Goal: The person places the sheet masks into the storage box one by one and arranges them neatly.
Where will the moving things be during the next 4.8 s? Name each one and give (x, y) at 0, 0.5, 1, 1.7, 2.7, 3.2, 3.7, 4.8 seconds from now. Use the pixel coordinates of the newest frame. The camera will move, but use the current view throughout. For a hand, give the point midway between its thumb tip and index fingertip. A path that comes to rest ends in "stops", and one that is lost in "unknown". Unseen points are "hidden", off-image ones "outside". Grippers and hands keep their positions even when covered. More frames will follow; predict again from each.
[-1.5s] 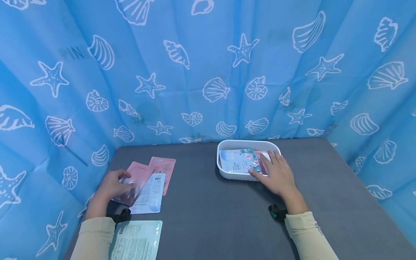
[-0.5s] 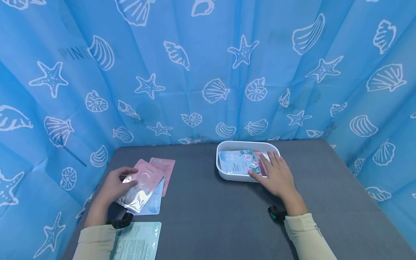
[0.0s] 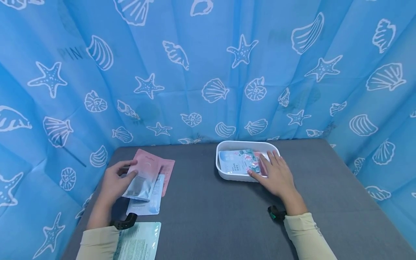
pink and silver gradient sheet mask: (144, 175) (156, 169) (175, 166) (195, 161) (204, 158) (205, 158) (214, 159) (227, 158)
left hand: (140, 166) (152, 162) (168, 160) (189, 155) (198, 154) (202, 156) (209, 160) (217, 166)

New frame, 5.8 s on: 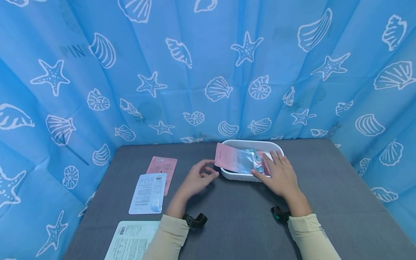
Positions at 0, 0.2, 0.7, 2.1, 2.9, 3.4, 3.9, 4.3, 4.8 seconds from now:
left hand: (220, 167) (222, 168) (225, 170) (181, 160) (144, 174) (150, 178) (153, 182) stops

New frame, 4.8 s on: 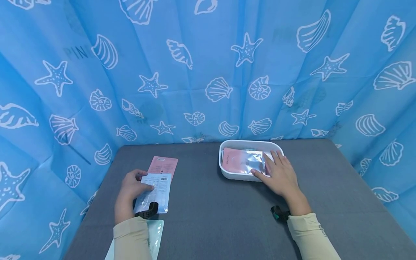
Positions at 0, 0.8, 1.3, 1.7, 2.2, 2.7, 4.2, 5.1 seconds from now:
light blue sheet mask: (153, 193) (158, 184) (166, 175) (176, 170) (182, 167) (188, 166) (213, 169) (210, 161)
left hand: (153, 181) (158, 170) (166, 162) (175, 159) (181, 157) (184, 156) (208, 158) (203, 158)

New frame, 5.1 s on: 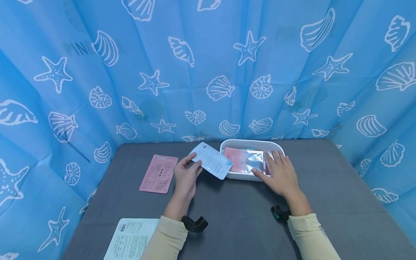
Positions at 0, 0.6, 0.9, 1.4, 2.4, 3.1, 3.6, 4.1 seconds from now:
light blue sheet mask: (211, 160) (225, 161) (230, 159) (234, 159) (236, 160) (244, 161) stops
left hand: (203, 157) (215, 160) (219, 161) (223, 166) (217, 164) (230, 171) (221, 167) (177, 155)

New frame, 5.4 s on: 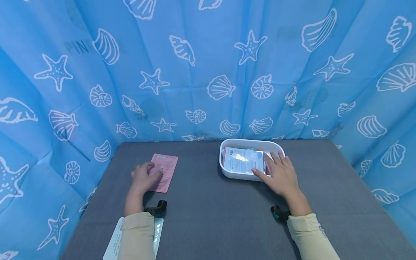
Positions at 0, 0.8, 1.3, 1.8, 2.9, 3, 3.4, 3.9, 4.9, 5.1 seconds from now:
solid pink sheet mask: (161, 173) (166, 175) (175, 175) (183, 173) (195, 166) (197, 166) (207, 164) (215, 172) (219, 173) (220, 171)
left hand: (161, 168) (166, 170) (175, 168) (184, 164) (194, 157) (196, 156) (204, 156) (211, 163) (213, 167) (214, 167)

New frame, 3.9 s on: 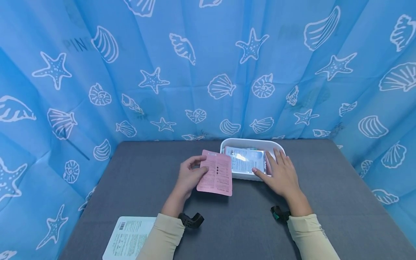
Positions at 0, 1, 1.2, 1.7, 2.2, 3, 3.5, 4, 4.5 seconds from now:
solid pink sheet mask: (215, 173) (219, 173) (220, 171) (218, 163) (217, 160) (224, 158) (229, 158) (235, 158) (239, 158)
left hand: (211, 163) (213, 167) (214, 166) (214, 163) (211, 160) (215, 159) (218, 160) (224, 164) (229, 168)

